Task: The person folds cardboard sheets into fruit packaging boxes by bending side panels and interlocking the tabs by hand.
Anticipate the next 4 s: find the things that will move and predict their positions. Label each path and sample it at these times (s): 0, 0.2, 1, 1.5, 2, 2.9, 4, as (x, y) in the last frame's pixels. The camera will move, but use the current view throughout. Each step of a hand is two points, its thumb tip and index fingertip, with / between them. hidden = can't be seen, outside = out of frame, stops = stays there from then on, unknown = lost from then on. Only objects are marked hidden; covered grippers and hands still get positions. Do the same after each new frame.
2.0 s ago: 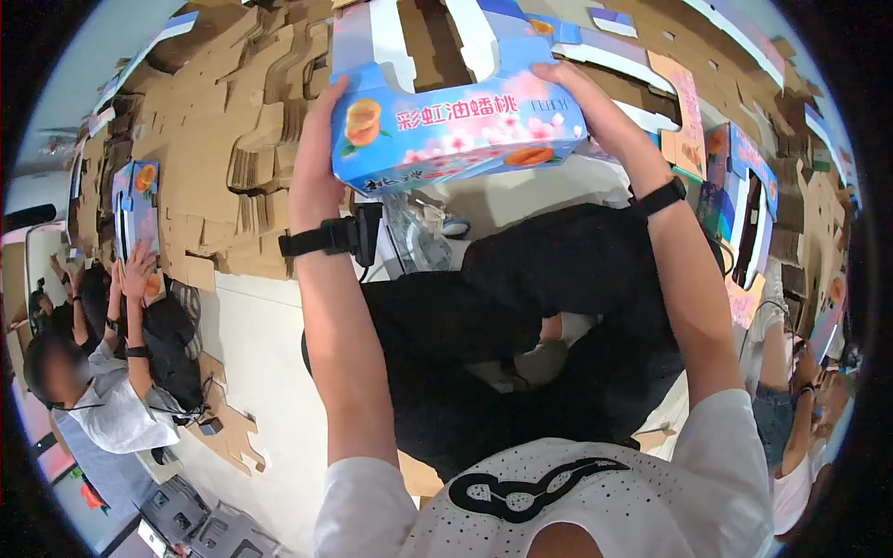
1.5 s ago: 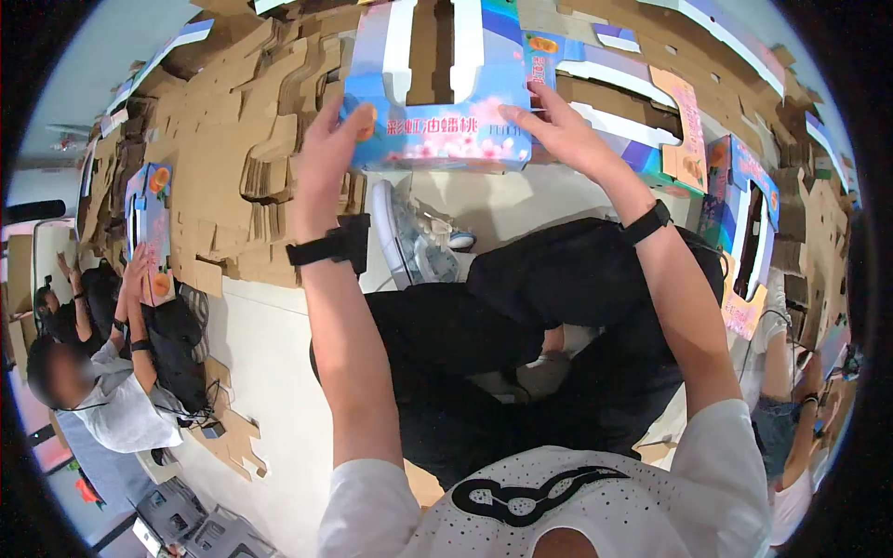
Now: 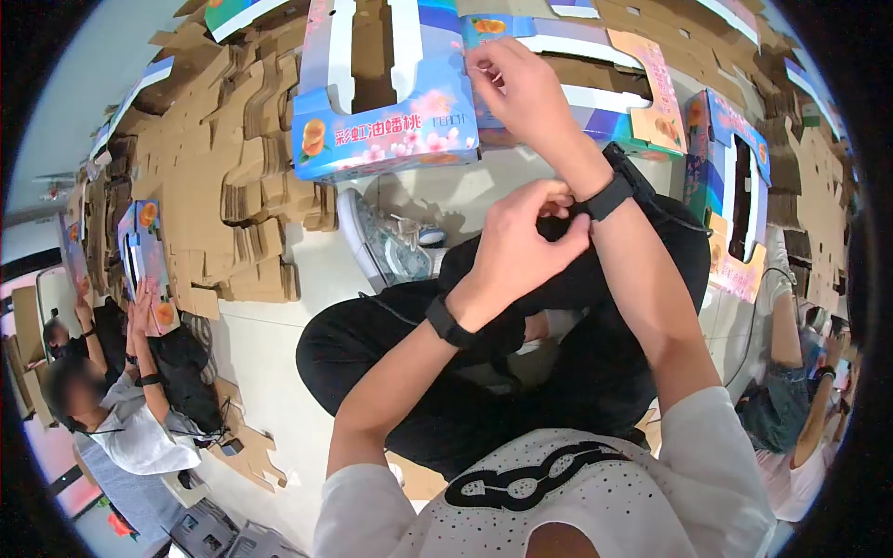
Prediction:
blue and pink printed cardboard peach box: (382, 84) (381, 88) (372, 85) (384, 91) (380, 65) (411, 92) (432, 76)
left hand: (577, 218)/(571, 195) (588, 234)/(576, 205) (526, 184)/(514, 165) (305, 132)/(317, 150) (309, 110)/(331, 98) (262, 144)/(274, 145) (273, 136)/(263, 133)
right hand: (475, 72)/(474, 60) (473, 89)/(465, 78) (448, 111)/(455, 103) (445, 107)/(456, 101) (500, 48)/(495, 45) (547, 22)/(529, 34) (585, 53)/(586, 57)

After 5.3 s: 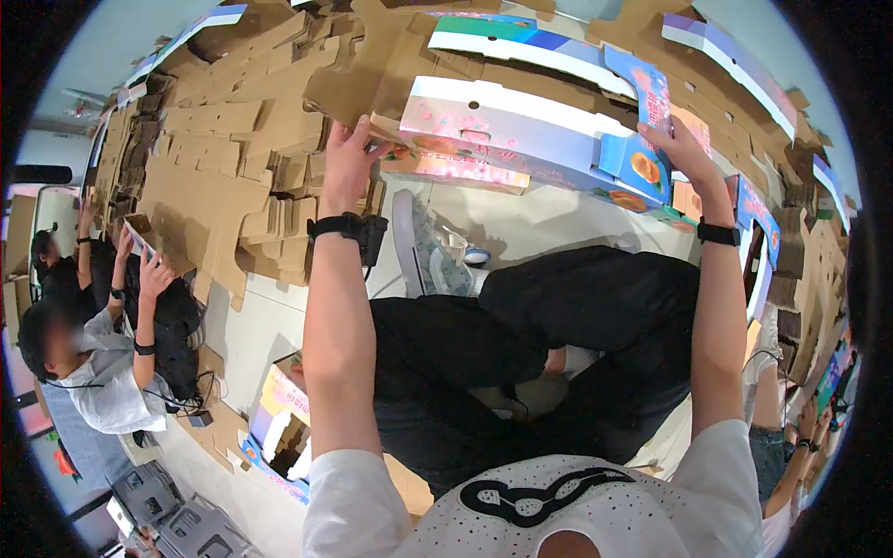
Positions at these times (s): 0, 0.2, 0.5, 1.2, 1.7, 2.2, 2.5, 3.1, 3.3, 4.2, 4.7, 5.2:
blue and pink printed cardboard peach box: (530, 109) (532, 108) (536, 109) (529, 102) (528, 105) (530, 109) (533, 109) (545, 109) (552, 112) (586, 107) (606, 115) (603, 123)
left hand: (365, 118)/(360, 102) (374, 118)/(372, 93) (400, 130)/(391, 79) (373, 94)/(392, 105) (376, 105)/(389, 103) (385, 103)/(391, 103) (399, 102)/(397, 97) (378, 126)/(386, 122) (387, 87)/(330, 89) (620, 110)/(619, 54) (638, 112)/(633, 74) (635, 121)/(638, 83)
right hand: (642, 124)/(651, 123) (642, 124)/(650, 123) (642, 124)/(651, 124) (619, 87)/(638, 55) (541, 88)/(555, 36) (555, 64)/(548, 30) (555, 57)/(545, 32) (648, 76)/(654, 55) (730, 160)/(739, 156) (718, 184)/(711, 167) (712, 170)/(711, 151) (681, 160)/(697, 135)

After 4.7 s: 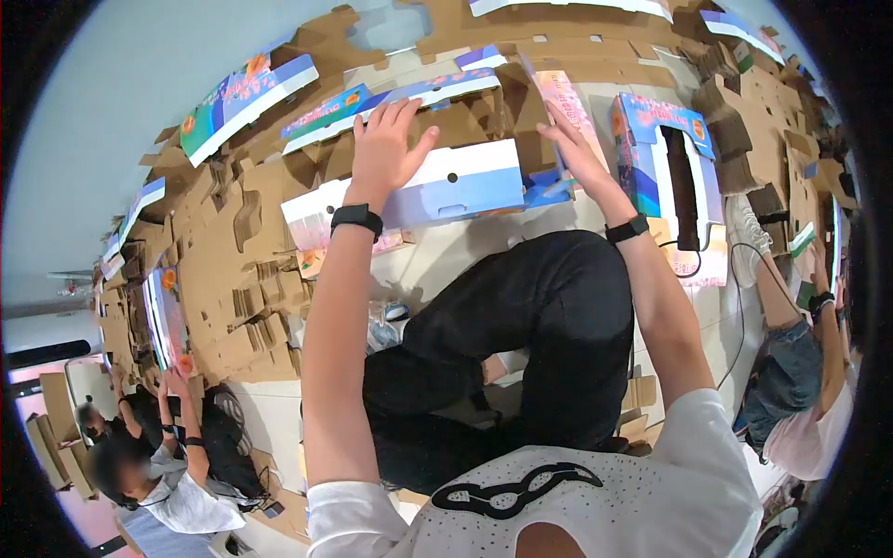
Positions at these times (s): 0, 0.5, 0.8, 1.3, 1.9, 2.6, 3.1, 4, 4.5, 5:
blue and pink printed cardboard peach box: (412, 156) (410, 166) (408, 172) (403, 174) (394, 176) stops
left hand: (434, 134)/(417, 102) (439, 142)/(425, 106) (469, 167)/(437, 114) (466, 169)/(442, 128) (459, 158)/(444, 120) (433, 138)/(440, 119) (428, 135)/(436, 114) stops
right hand: (543, 128)/(548, 104) (496, 147)/(516, 103) (474, 141)/(501, 85) (477, 103)/(499, 70) (535, 110)/(527, 99) (492, 97)/(503, 72) (495, 88)/(493, 73) (485, 100)/(488, 76) (538, 63)/(537, 22) (506, 100)/(519, 98)

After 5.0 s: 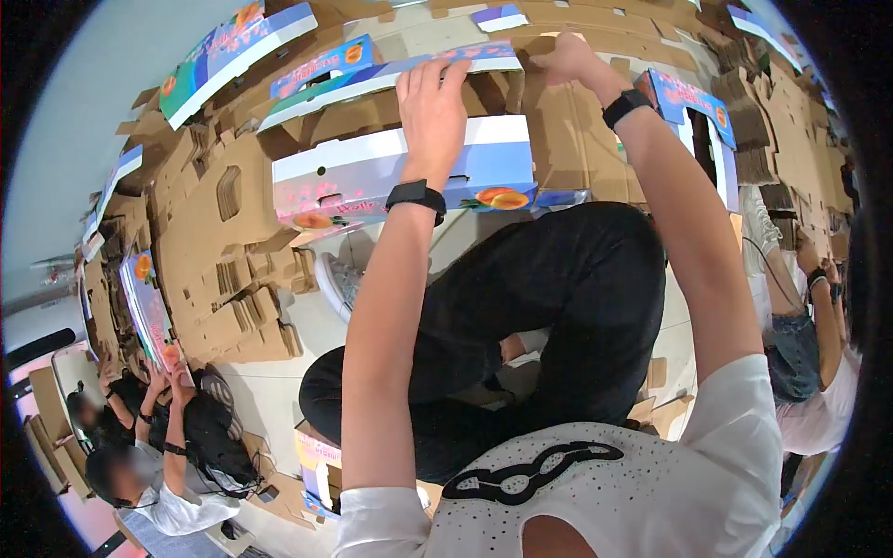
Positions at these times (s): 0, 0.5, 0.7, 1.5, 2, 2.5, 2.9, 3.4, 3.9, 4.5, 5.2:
blue and pink printed cardboard peach box: (412, 134) (411, 136) (409, 134) (399, 134) (396, 135) (391, 139) (392, 138) (391, 142) (391, 137) (391, 143) (404, 140)
left hand: (452, 83)/(465, 63) (453, 86)/(467, 63) (450, 83)/(464, 62) (460, 67)/(466, 55) (454, 60)/(464, 51) (456, 56)/(461, 48) (462, 61)/(467, 55) (472, 75)/(485, 63) (474, 79)/(486, 69) (488, 113)/(483, 74) (466, 98)/(464, 70)
right hand: (537, 59)/(550, 59) (531, 53)/(533, 47) (522, 49)/(520, 45) (521, 56)/(513, 52) (530, 63)/(522, 56) (533, 64)/(518, 53) (521, 54)/(516, 46) (520, 59)/(509, 55) (516, 62)/(510, 57) (605, 60)/(612, 44) (476, 75)/(502, 37)

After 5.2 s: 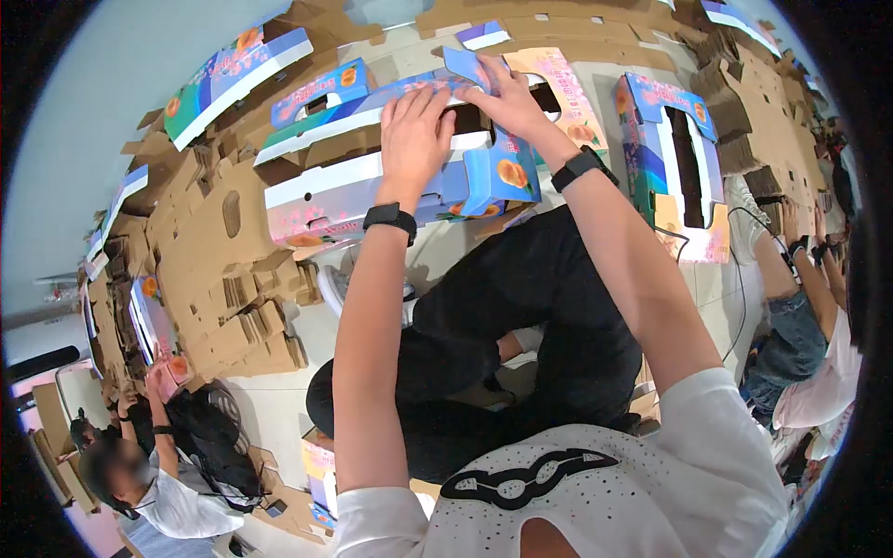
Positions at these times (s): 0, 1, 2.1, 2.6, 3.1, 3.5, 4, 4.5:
blue and pink printed cardboard peach box: (396, 156) (383, 148) (370, 151) (368, 156) stops
left hand: (450, 115)/(447, 90) (404, 65)/(404, 60) (408, 56)/(406, 48) (412, 59)/(411, 54) (442, 74)/(428, 70) (431, 70)/(423, 62) (426, 60)/(415, 58) (441, 65)/(428, 65)
right hand: (459, 93)/(481, 56) (530, 95)/(522, 94) (478, 71)/(482, 69) (465, 77)/(486, 75) (464, 83)/(486, 82) (457, 89)/(479, 80) (487, 82)/(498, 78) (480, 80)/(483, 68)

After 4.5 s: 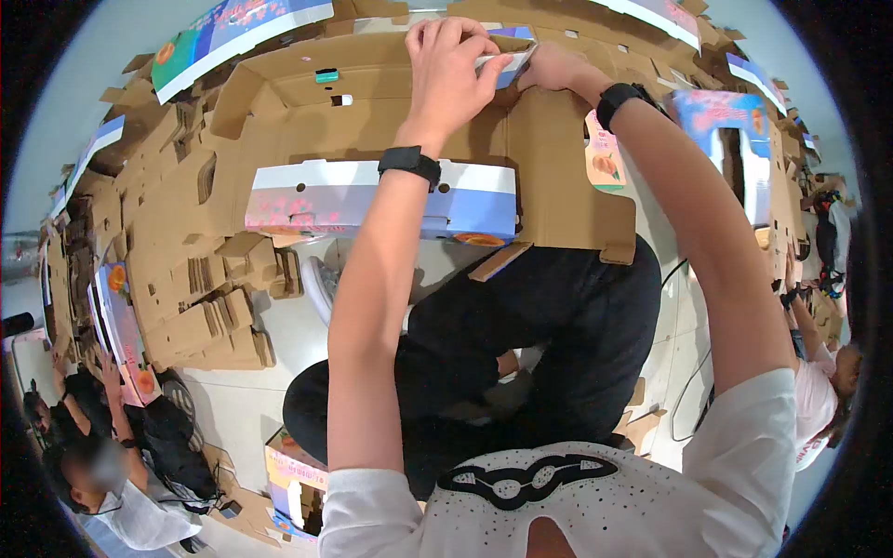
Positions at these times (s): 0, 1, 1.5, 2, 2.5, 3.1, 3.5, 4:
blue and pink printed cardboard peach box: (382, 139) (391, 154) (390, 158) (380, 169) (379, 167) (373, 180) (375, 192) (374, 189)
left hand: (506, 60)/(490, 55) (498, 148)/(484, 89) (465, 154)/(465, 102) (461, 160)/(469, 101) (478, 222)/(443, 193) (454, 308)/(416, 296) (432, 325)/(440, 318) (433, 315)/(446, 300)
right hand: (519, 85)/(523, 73) (507, 101)/(531, 54) (516, 111)/(520, 90) (492, 263)/(537, 160) (514, 244)/(518, 209) (539, 218)/(522, 222) (547, 202)/(536, 210) (532, 218)/(535, 216)

